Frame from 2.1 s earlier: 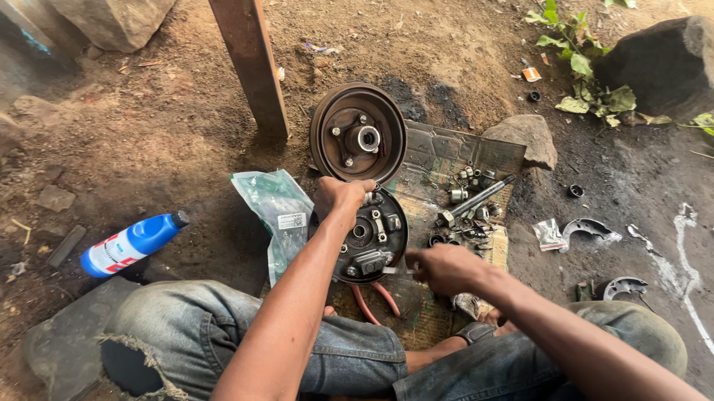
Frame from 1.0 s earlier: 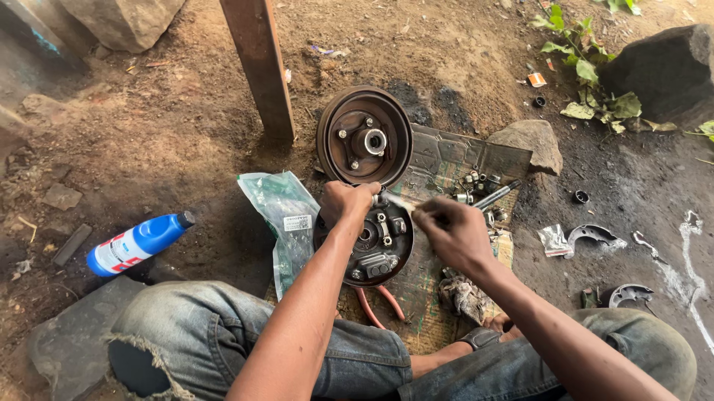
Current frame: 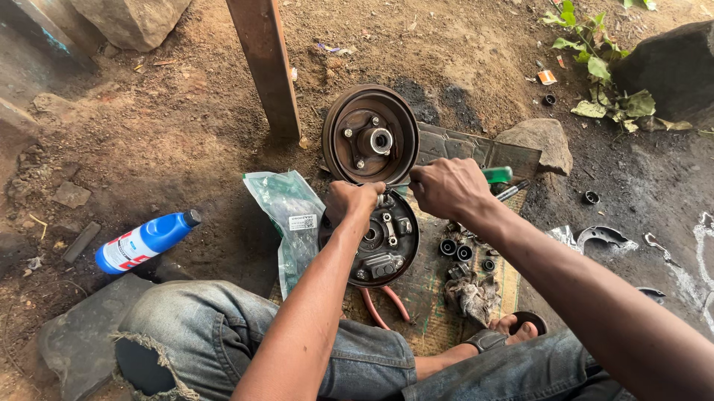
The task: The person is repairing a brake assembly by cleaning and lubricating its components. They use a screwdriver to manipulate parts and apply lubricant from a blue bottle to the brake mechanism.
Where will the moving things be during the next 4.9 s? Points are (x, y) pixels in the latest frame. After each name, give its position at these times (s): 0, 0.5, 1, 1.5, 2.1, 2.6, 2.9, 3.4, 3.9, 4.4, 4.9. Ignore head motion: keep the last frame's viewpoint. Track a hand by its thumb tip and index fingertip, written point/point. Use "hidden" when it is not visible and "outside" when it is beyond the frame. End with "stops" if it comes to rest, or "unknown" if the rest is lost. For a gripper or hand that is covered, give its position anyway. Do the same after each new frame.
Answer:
green-handled screwdriver: (452, 180) (441, 168) (435, 166) (432, 192) (433, 196) (400, 248) (409, 243) (410, 252) (421, 251) (426, 244) (449, 248)
left hand: (384, 186)/(367, 197) (384, 186)/(364, 196) (383, 190)/(367, 196) (386, 189)/(368, 200) (384, 186)/(366, 197) (386, 183)/(369, 197) (386, 183)/(369, 194) (387, 184)/(365, 193) (381, 179)/(365, 189) (395, 192)/(386, 186) (408, 195)/(404, 203)
right hand: (418, 181)/(430, 191) (418, 181)/(431, 187) (417, 179)/(430, 190) (409, 197)/(425, 209) (408, 200)/(420, 211) (395, 249)/(391, 223) (402, 234)/(397, 218) (391, 226)/(394, 216) (395, 223)/(391, 195) (403, 221)/(392, 201) (422, 227)/(414, 196)

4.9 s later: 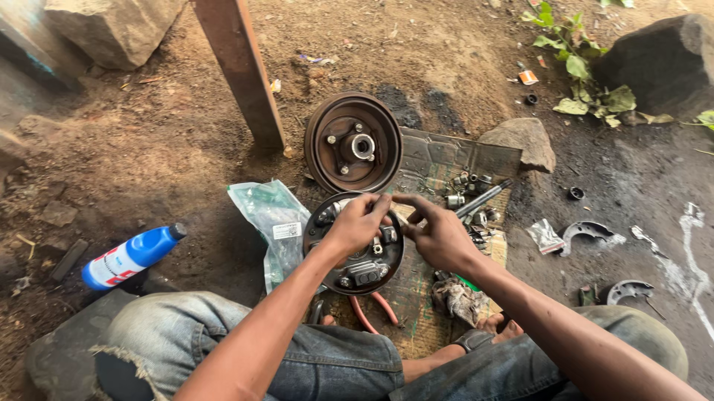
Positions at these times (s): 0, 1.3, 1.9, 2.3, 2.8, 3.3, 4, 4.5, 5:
green-handled screwdriver: (433, 247) (471, 238) (471, 218) (496, 229) (472, 248) (459, 243) (461, 244) (450, 252) (465, 237)
small metal brake piston: (379, 204) (406, 246) (392, 209) (371, 206) (383, 218) (396, 230) (387, 226) (397, 230) (394, 227)
black rubber dust boot: (436, 247) (436, 247) (436, 247) (436, 247) (439, 245) (418, 238) (418, 240) (417, 234) (433, 214)
left hand: (391, 197)/(389, 205) (426, 257)/(410, 245) (397, 215)/(390, 199) (384, 207)/(383, 206) (395, 225)/(393, 217) (407, 230)/(394, 224) (410, 239)/(392, 219) (411, 229)/(395, 214) (406, 228)/(397, 216)
right hand: (406, 228)/(397, 197) (447, 246)/(431, 238) (439, 221)/(432, 212) (461, 233)/(463, 219) (443, 257)/(435, 239) (431, 243)/(414, 226) (424, 242)/(422, 234) (422, 234)/(426, 232) (436, 213)/(427, 205)

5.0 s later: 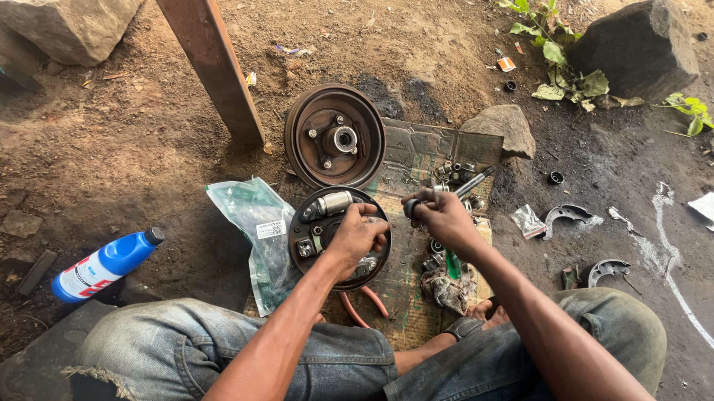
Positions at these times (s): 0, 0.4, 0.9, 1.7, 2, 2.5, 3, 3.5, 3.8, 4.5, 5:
green-handled screwdriver: (444, 229) (446, 227) (439, 231) (429, 236) (436, 229) (431, 234) (427, 253) (428, 262) (423, 267) (431, 257) (438, 255)
small metal brake piston: (374, 223) (375, 213) (384, 225) (378, 223) (380, 223) (374, 221) (371, 219) (375, 225) (374, 223) (376, 235) (377, 241)
black rubber dust boot: (412, 208) (413, 212) (399, 223) (386, 222) (390, 223) (381, 219) (375, 214) (379, 221) (377, 218) (381, 233) (383, 239)
left hand: (385, 223)/(375, 212) (382, 211)/(390, 211) (395, 233)/(389, 226) (386, 232)/(381, 236) (394, 237)/(385, 228) (377, 224)/(373, 222) (377, 220)/(365, 214) (380, 226)/(368, 212) (379, 222)/(365, 209) (381, 235)/(374, 242) (383, 243)/(376, 254)
right hand: (415, 207)/(405, 199) (413, 215)/(406, 207) (402, 220)/(400, 216) (391, 225)/(392, 221) (397, 222)/(397, 213) (393, 228)/(398, 210) (401, 247)/(389, 217) (399, 242)/(381, 224) (389, 233)/(393, 217) (399, 247)/(398, 239) (404, 251)/(402, 241)

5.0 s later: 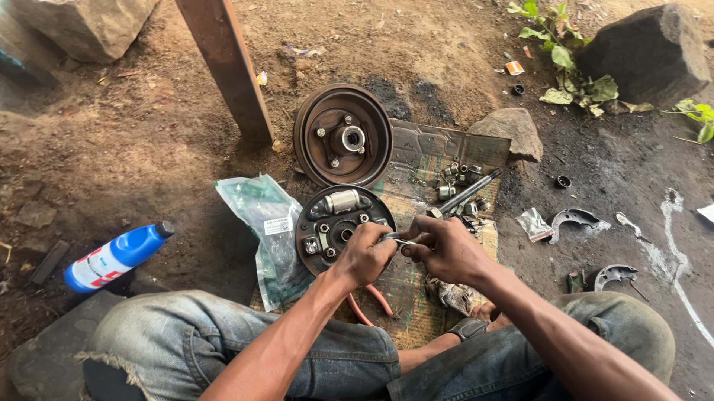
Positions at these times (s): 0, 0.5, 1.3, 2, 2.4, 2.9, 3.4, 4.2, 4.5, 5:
green-handled screwdriver: (444, 254) (461, 243) (461, 225) (457, 229) (464, 235) (472, 231) (475, 227) (439, 244) (456, 238) (466, 249)
small metal brake piston: (384, 238) (383, 228) (391, 252) (380, 215) (384, 215) (384, 230) (377, 225) (397, 219) (400, 217) (363, 207)
black rubber dust boot: (390, 236) (392, 228) (387, 222) (383, 216) (397, 222) (391, 231) (383, 230) (411, 222) (415, 217) (429, 237)
left hand: (390, 241)/(383, 251) (389, 233)/(381, 238) (399, 262)/(391, 272) (393, 214)/(373, 210) (405, 240)/(394, 217) (399, 241)/(390, 229) (388, 235)/(379, 221) (403, 218)/(402, 214) (399, 225)/(392, 206) (378, 206)/(374, 200)
right hand: (410, 249)/(409, 239) (412, 238)/(406, 231) (429, 248)/(419, 253) (415, 230)/(395, 218) (418, 232)/(415, 220) (425, 242)/(409, 234) (433, 231)/(426, 216) (415, 217)/(412, 220) (424, 217)/(422, 218) (431, 234)/(434, 231)

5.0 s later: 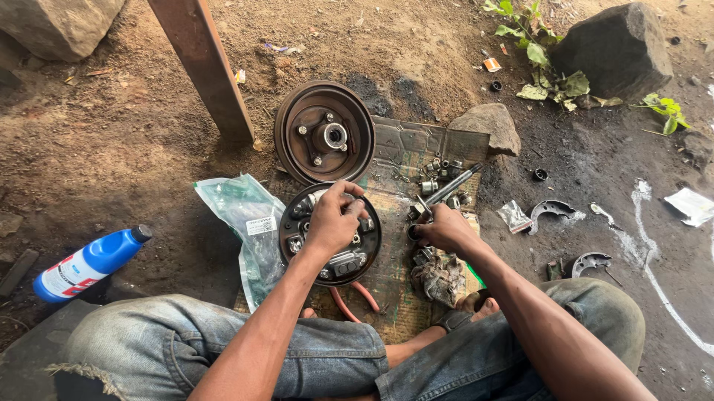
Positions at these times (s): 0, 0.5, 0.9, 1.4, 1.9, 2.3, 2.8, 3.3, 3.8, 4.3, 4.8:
green-handled screwdriver: (452, 243) (478, 234) (475, 240) (496, 213) (489, 206) (504, 213) (478, 199) (401, 233) (388, 208) (378, 214) (389, 211)
left hand: (364, 202)/(360, 196) (369, 205)/(364, 205) (365, 204)/(360, 203) (359, 198)/(355, 198) (360, 196)/(355, 197) (361, 196)/(356, 197) (377, 206)/(365, 191) (355, 219)/(358, 201) (323, 187)/(300, 190) (327, 181)/(325, 194) (332, 186)/(327, 195)
right hand: (417, 228)/(420, 226) (452, 237)/(461, 228) (459, 241)/(469, 226) (477, 181)/(471, 193) (464, 177)/(475, 190) (466, 196)/(490, 199) (457, 169)/(452, 175) (363, 207)/(367, 219) (348, 189)/(366, 195) (342, 192)/(349, 200) (369, 199)/(365, 191)

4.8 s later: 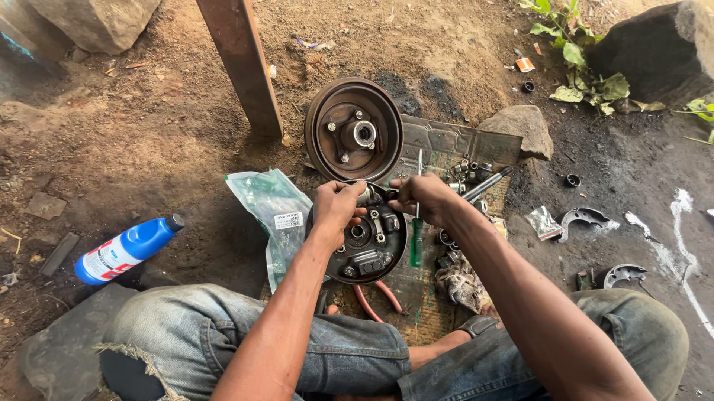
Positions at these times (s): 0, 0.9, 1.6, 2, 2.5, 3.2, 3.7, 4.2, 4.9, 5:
green-handled screwdriver: (417, 209) (415, 215) (436, 178) (430, 162) (418, 152) (406, 187) (387, 245) (407, 234) (424, 160) (428, 166)
right hand: (397, 196)/(393, 188) (379, 184)/(390, 199) (396, 180)/(416, 194) (391, 178)/(417, 181) (395, 184)/(399, 178) (395, 206)/(400, 204) (369, 251)/(367, 243) (389, 226)/(388, 221) (392, 181)/(404, 184) (394, 184)/(408, 187)

